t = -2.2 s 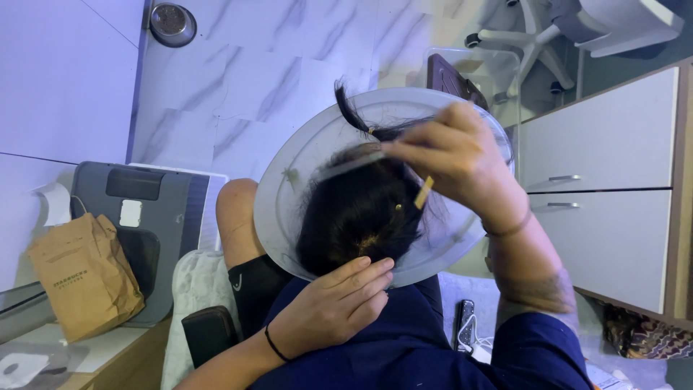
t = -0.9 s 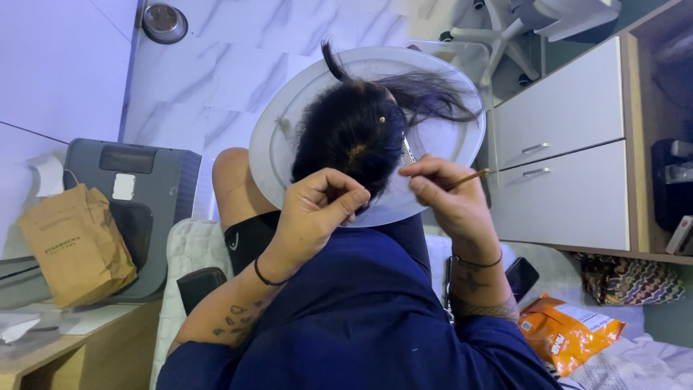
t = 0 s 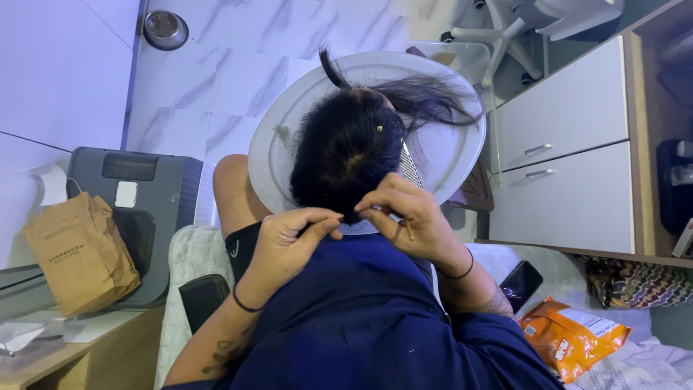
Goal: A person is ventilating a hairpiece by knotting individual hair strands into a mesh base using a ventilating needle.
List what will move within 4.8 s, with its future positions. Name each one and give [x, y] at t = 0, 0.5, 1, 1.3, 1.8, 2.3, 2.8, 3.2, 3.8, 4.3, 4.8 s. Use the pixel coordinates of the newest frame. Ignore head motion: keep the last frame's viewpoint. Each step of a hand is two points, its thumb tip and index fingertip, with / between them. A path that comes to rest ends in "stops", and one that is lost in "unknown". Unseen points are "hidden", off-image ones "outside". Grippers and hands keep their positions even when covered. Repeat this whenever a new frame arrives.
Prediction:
gold ventilating needle: [406, 224] [425, 224] [389, 262] [391, 256] [409, 237] [423, 199] [435, 165] [424, 160] stops
left hand: [335, 218]/[341, 223] [297, 230]/[288, 192] [347, 253]/[357, 231] [339, 240]/[347, 231] [351, 217]/[351, 212] [328, 199]/[325, 201] [346, 200]/[348, 197] [358, 188]/[356, 189] [358, 192]/[355, 195] stops
right hand: [362, 214]/[357, 207] [384, 200]/[375, 198] [351, 240]/[343, 238] [361, 235]/[342, 230] [362, 217]/[357, 212] [455, 185]/[417, 176] [433, 170]/[435, 164] [419, 164]/[417, 159] [407, 166]/[422, 161] [407, 166]/[422, 162] [410, 156]/[421, 154]

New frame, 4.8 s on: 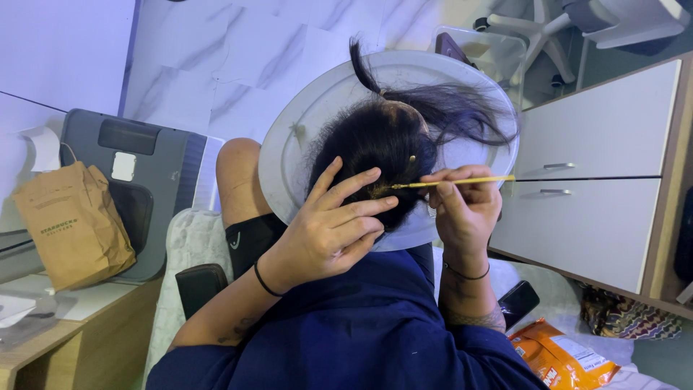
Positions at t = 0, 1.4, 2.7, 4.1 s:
gold ventilating needle: [452, 182] [438, 175] [451, 167] [450, 181]
left hand: [385, 227]/[382, 231] [366, 195]/[365, 200] [369, 196]/[369, 200] [398, 229]/[389, 230]
right hand: [442, 181]/[453, 179] [436, 176]/[441, 170] [451, 164]/[461, 163] [446, 184]/[462, 176]

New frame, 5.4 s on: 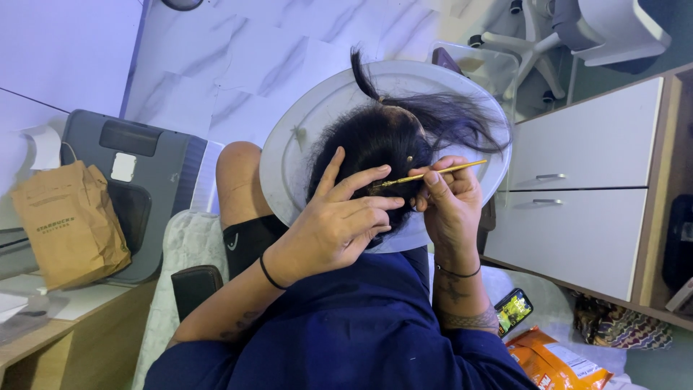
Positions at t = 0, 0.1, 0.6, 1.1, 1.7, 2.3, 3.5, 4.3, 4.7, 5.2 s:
gold ventilating needle: [432, 173] [433, 173] [434, 174] [434, 175] [437, 176] [436, 179] [465, 140] [449, 181] [449, 180] [439, 172]
left hand: [395, 224]/[387, 225] [395, 224]/[387, 225] [377, 210]/[371, 211] [363, 193]/[361, 194] [370, 189]/[368, 194] [370, 185]/[368, 188] [378, 195]/[373, 199] [396, 219]/[388, 220] stops
right hand: [431, 173]/[439, 166] [431, 173]/[439, 166] [428, 178]/[439, 169] [428, 176]/[437, 168] [435, 177]/[445, 170] [439, 175]/[451, 173] [469, 136]/[480, 138] [449, 181]/[465, 173] [447, 181]/[464, 174] [442, 172]/[451, 166]

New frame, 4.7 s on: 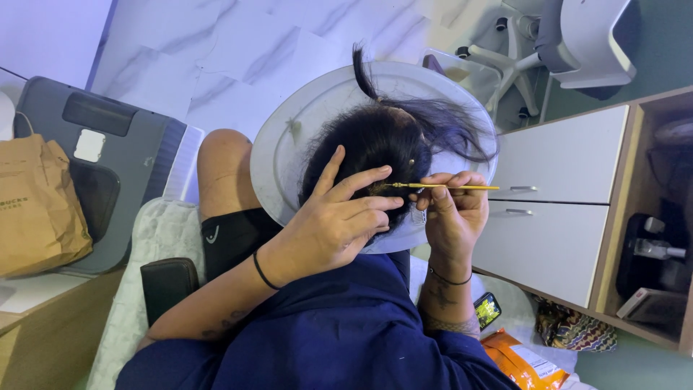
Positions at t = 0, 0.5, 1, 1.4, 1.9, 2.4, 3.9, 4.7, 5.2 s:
gold ventilating needle: [443, 186] [433, 177] [431, 179] [431, 180] [437, 178] [435, 182] [487, 145] [439, 188] [431, 179]
left hand: [395, 223]/[386, 225] [395, 222]/[387, 224] [370, 187]/[363, 186] [368, 188]/[366, 193] [375, 187]/[372, 191] [375, 188]/[372, 192] [389, 213]/[383, 212] [387, 226]/[380, 226] [389, 226]/[380, 226]
right hand: [441, 187]/[458, 182] [436, 178]/[444, 173] [430, 179]/[443, 175] [432, 179]/[445, 174] [440, 177]/[451, 172] [439, 181]/[451, 176] [492, 143]/[494, 147] [442, 188]/[459, 186] [434, 178]/[443, 173]

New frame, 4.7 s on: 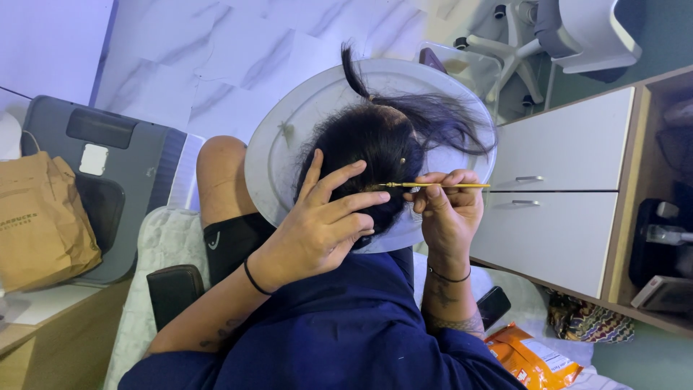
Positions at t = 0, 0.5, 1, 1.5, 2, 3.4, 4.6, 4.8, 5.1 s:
gold ventilating needle: [433, 185] [425, 176] [422, 176] [423, 176] [429, 177] [446, 156] [433, 183] stops
left hand: [377, 226]/[370, 227] [378, 227]/[370, 227] [362, 188]/[355, 188] [360, 189]/[358, 196] [367, 187]/[365, 194] [366, 193]/[363, 197] [388, 226]/[380, 226] stops
right hand: [436, 185]/[453, 182] [427, 175]/[437, 170] [424, 175]/[436, 170] [424, 174]/[436, 169] [433, 175]/[442, 171] [449, 151]/[463, 153] [434, 183]/[450, 177] stops

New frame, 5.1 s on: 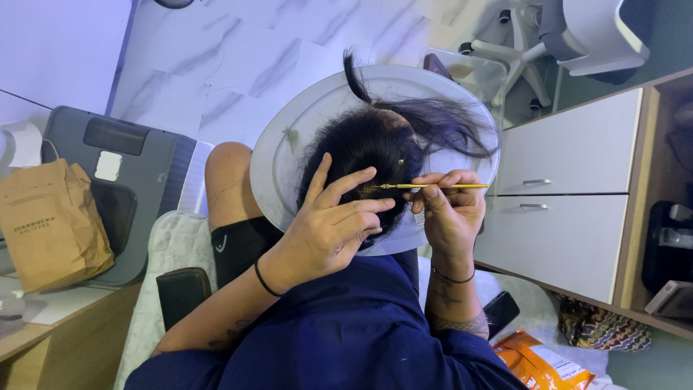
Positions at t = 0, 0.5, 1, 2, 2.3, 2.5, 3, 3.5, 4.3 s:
gold ventilating needle: [433, 186] [422, 177] [421, 177] [423, 176] [429, 176] stops
left hand: [386, 226]/[377, 228] [386, 226]/[377, 228] [360, 197]/[354, 195] [349, 190]/[348, 194] [356, 183]/[356, 186] [358, 183]/[358, 186] [358, 183]/[359, 188] [356, 182]/[356, 186] [360, 186]/[359, 192]
right hand: [431, 185]/[448, 181] [423, 175]/[435, 170] [420, 179]/[435, 168] [419, 179]/[431, 170] [425, 176]/[438, 168] [428, 176]/[438, 170] [427, 177]/[440, 172] [425, 177]/[438, 172] [433, 171]/[445, 171]

